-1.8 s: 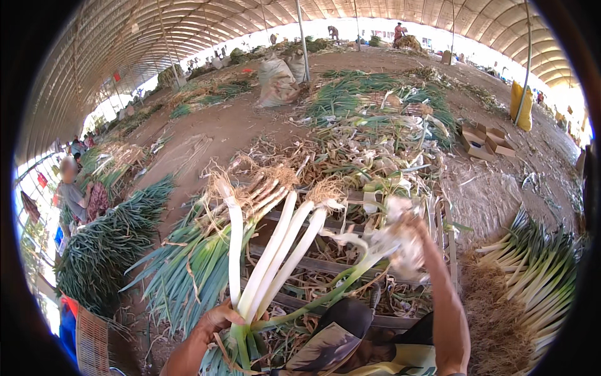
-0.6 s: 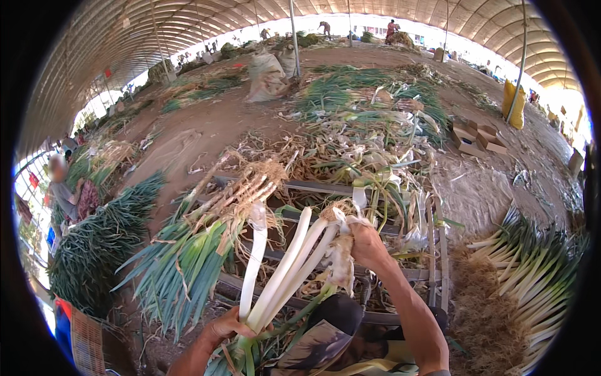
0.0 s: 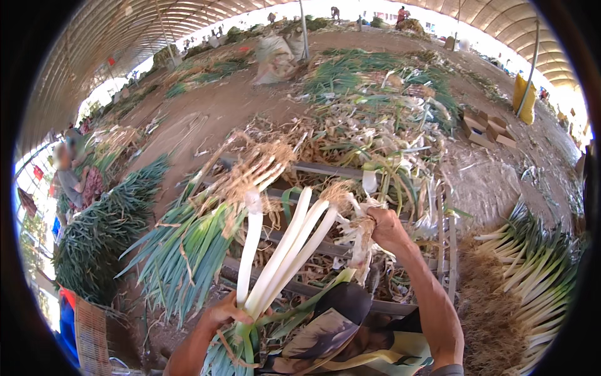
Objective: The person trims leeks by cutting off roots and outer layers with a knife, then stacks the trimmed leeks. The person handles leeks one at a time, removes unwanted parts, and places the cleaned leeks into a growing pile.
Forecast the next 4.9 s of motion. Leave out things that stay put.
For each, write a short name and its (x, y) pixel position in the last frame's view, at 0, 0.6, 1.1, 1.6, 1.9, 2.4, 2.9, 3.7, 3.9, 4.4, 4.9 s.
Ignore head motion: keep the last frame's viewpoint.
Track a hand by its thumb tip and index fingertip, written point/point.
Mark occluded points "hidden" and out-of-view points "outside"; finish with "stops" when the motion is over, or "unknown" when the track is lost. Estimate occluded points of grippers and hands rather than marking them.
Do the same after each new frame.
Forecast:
bunch of peeled white leeks: (263, 284) (227, 232) (165, 207) (203, 197) (210, 197) (224, 193) (211, 184) (188, 177) (182, 178) (207, 182) (179, 192)
left hand: (250, 320)/(267, 296) (219, 264)/(242, 249) (170, 225)/(188, 206) (213, 209)/(224, 198) (221, 212)/(227, 199) (237, 212)/(232, 205) (227, 195)/(224, 197) (206, 185)/(205, 185) (204, 184)/(203, 183) (222, 193)/(219, 194) (196, 205)/(198, 187)
right hand: (368, 222)/(363, 220) (273, 264)/(267, 248) (360, 227)/(359, 199) (258, 280)/(241, 262) (258, 288)/(255, 284) (262, 336)/(247, 332) (257, 286)/(248, 258) (292, 272)/(295, 268) (324, 252)/(325, 253) (257, 296)/(264, 293) (325, 267)/(331, 265)

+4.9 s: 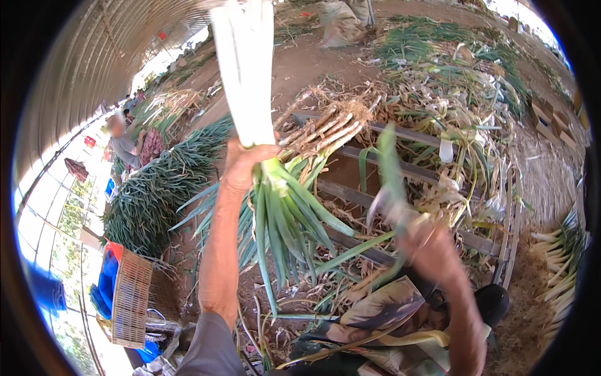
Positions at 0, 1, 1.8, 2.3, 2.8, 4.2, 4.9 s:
bunch of peeled white leeks: (256, 133) (153, 159) (170, 185) (176, 185) (317, 76) hidden hidden
long torn green leek leaf: hidden (298, 192) (317, 207) (331, 211) (398, 201) stops
left hand: (277, 147)/(278, 130) (153, 204)/(161, 178) (180, 276)/(206, 228) (181, 275)/(216, 223) (342, 102)/(321, 72) unknown
right hand: (410, 229)/(414, 228) (414, 246)/(417, 228) (324, 226)/(330, 203) (364, 205)/(367, 209) (487, 182)/(503, 146) unknown

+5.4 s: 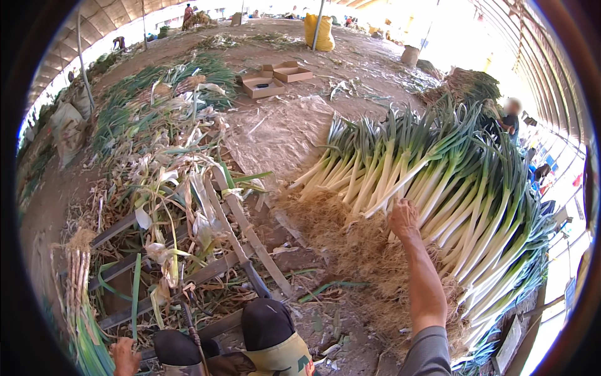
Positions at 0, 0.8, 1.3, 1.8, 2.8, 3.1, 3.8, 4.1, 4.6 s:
air peeling gun with yellow hose: (186, 312) (186, 312) (186, 312) (193, 306) (202, 302) (204, 301) (208, 299) stops
bunch of unpeeled leeks: (83, 320) (83, 320) (83, 320) (83, 320) (84, 325) (91, 325) (106, 334) (134, 332) (137, 330)
left hand: (137, 354)/(132, 342) (154, 371)/(149, 360) (162, 371)/(156, 362) outside/(176, 372) (82, 321)/(73, 320) (83, 317)/(74, 318) (103, 326)/(102, 330) (123, 330)/(125, 329) (93, 310)/(82, 310)
right hand: (394, 212)/(398, 196) (405, 204)/(410, 195) (294, 249)/(303, 223) (197, 331)/(198, 299) (213, 315)/(217, 291) (194, 320)/(203, 295) (197, 320)/(207, 291) (201, 321)/(209, 291) (206, 322)/(212, 292)

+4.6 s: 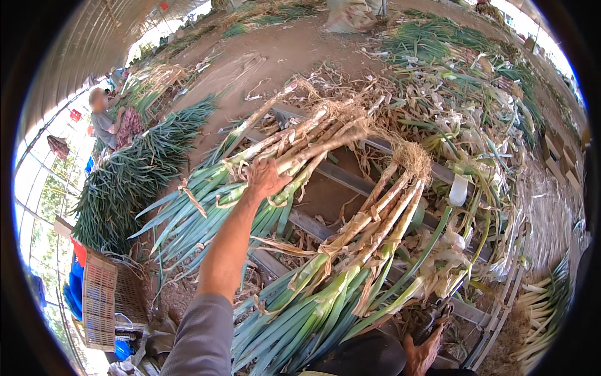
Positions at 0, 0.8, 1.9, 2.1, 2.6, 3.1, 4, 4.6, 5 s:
air peeling gun with yellow hose: (432, 321) (426, 319) (429, 322) (430, 317) (452, 327) (455, 314) (458, 322) stops
bunch of unpeeled leeks: (343, 273) (343, 273) (347, 272) (353, 266) (340, 263) (354, 273) (344, 252) (347, 259) (349, 257)
few unpeeled leeks: (272, 179) (293, 217) (300, 232) stops
left hand: (292, 183)/(275, 166) (310, 205)/(299, 198) (349, 257)/(347, 235) (350, 275)/(344, 256) (342, 264)/(339, 258) (367, 272)/(361, 261) (348, 267)/(345, 245) (363, 275)/(357, 261) (373, 270)/(364, 255)
right hand: (411, 335)/(445, 321) (406, 338)/(441, 323) (406, 340)/(442, 324) (406, 339)/(443, 324) (441, 357)/(460, 339) (448, 347)/(468, 332) (443, 352)/(468, 331) (440, 350)/(471, 324) (444, 350)/(469, 330)

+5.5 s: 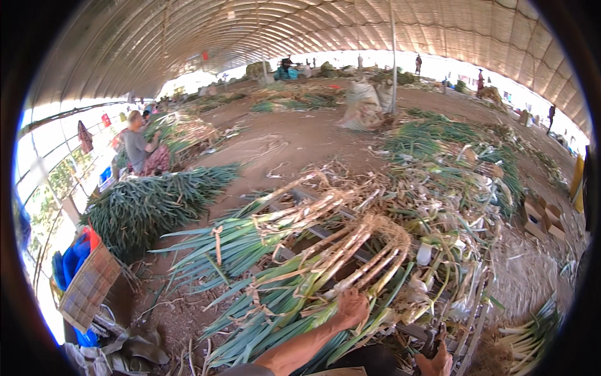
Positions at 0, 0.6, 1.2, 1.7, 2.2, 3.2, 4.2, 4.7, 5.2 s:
air peeling gun with yellow hose: (432, 343) (419, 345) (426, 347) (399, 344) (371, 341) (378, 320) (398, 279) (393, 328) (389, 330)
bunch of unpeeled leeks: (343, 296) (337, 297) (340, 298) (335, 311) (334, 307) (339, 303) stops
left hand: (365, 307)/(361, 301) (369, 307)/(367, 302) (355, 301)/(357, 293) (357, 337)/(359, 323) (360, 313)/(356, 307) (351, 318)/(350, 306) (360, 317)/(354, 304) (362, 315)/(362, 301) (366, 305)/(361, 300)
right hand: (417, 352)/(440, 336) (415, 356)/(430, 342) (409, 362)/(430, 344) (392, 362)/(407, 347) (373, 360)/(390, 350) (376, 337)/(390, 331) (392, 295)/(405, 294) (391, 345)/(405, 341) (385, 349)/(401, 341)

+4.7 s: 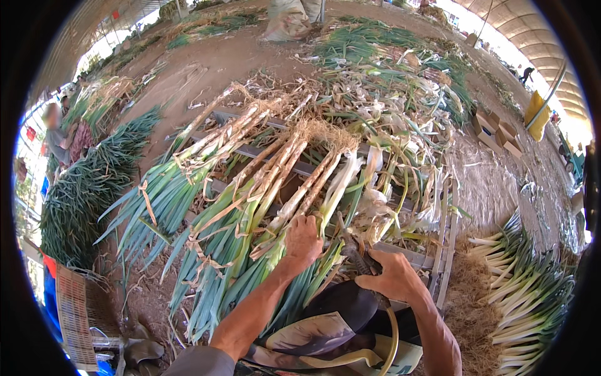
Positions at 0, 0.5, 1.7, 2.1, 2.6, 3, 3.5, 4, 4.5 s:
air peeling gun with yellow hose: (358, 256) (354, 259) (365, 249) (351, 258) (335, 243) (327, 242) (329, 243) (329, 243) (346, 245)
left hand: (318, 239)/(314, 223) (319, 227)/(313, 222) (324, 234)/(316, 221) (318, 253)/(317, 235) outside/(372, 347) unknown
right hand: (361, 278)/(376, 269) (355, 284)/(371, 269) (361, 272)/(380, 254) (353, 284)/(369, 269) (324, 276)/(352, 243) (319, 275)/(353, 238) (319, 275)/(351, 241) (320, 276)/(353, 241) (341, 271)/(354, 253)

